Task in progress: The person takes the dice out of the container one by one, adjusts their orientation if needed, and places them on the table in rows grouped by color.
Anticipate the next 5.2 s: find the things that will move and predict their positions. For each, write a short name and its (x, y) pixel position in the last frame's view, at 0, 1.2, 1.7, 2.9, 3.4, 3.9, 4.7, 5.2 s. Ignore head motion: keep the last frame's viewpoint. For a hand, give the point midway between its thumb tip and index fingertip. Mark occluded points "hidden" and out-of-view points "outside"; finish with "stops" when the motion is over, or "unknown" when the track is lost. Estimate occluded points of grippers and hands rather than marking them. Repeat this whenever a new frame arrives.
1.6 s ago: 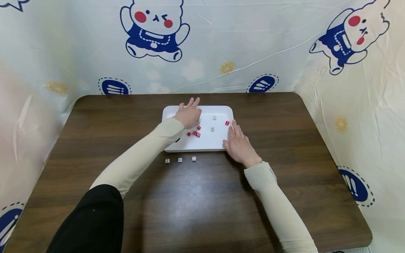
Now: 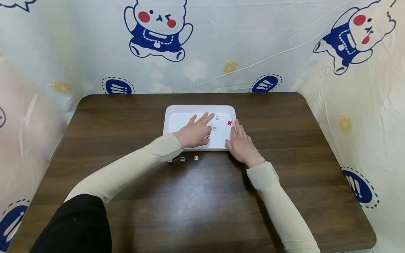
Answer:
white die: (208, 137) (211, 149) (212, 153) (211, 158) hidden hidden hidden hidden
left hand: (201, 138) (204, 151) (205, 156) (205, 158) (205, 157) (204, 158) (206, 159) (208, 157)

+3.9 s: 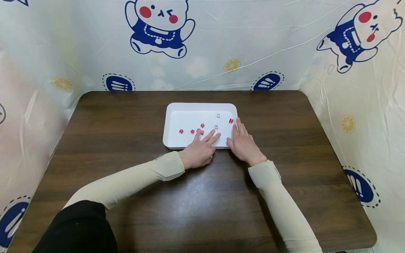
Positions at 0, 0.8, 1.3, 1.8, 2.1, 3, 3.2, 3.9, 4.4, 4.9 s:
left hand: (205, 156) (207, 158) (210, 155) (207, 137) (209, 125) (215, 115) (214, 117) (211, 125) stops

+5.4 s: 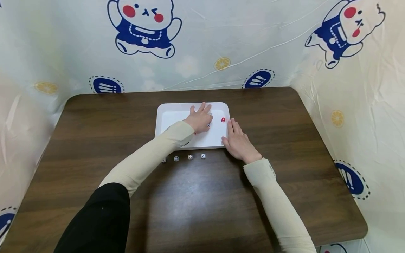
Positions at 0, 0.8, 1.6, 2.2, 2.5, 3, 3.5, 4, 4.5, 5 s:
white die: (209, 125) (209, 126) (207, 126) (206, 125) (206, 126) (206, 128) (207, 132) (209, 135) (211, 139) (214, 142)
left hand: (203, 126) (203, 127) (201, 126) (199, 125) (199, 125) (199, 127) (200, 131) (202, 135) (205, 140) (207, 143)

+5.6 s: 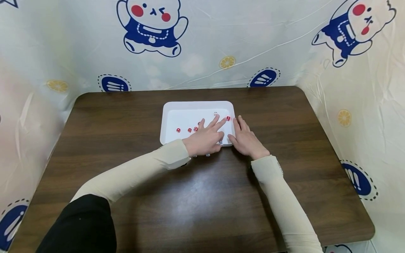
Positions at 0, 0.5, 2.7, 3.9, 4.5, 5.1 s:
white die: (221, 143) (222, 147) hidden (221, 153) stops

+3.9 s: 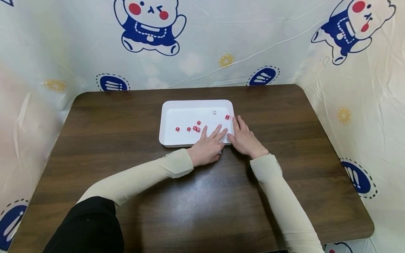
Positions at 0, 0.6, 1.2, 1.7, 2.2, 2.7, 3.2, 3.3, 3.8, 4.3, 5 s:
left hand: (215, 152) (216, 148) (202, 126) (206, 109) (213, 108) (209, 110) stops

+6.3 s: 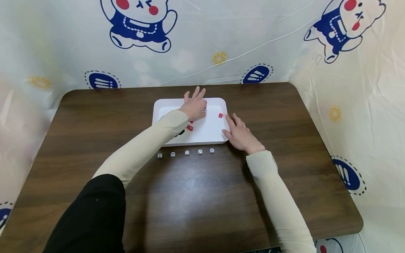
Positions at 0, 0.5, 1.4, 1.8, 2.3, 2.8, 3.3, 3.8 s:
white die: (205, 111) (206, 112) (214, 122) (217, 129) (219, 135) (222, 139) (223, 145) (223, 149)
left hand: (199, 113) (199, 115) (208, 125) (211, 132) (213, 137) (215, 142) (216, 147) (216, 151)

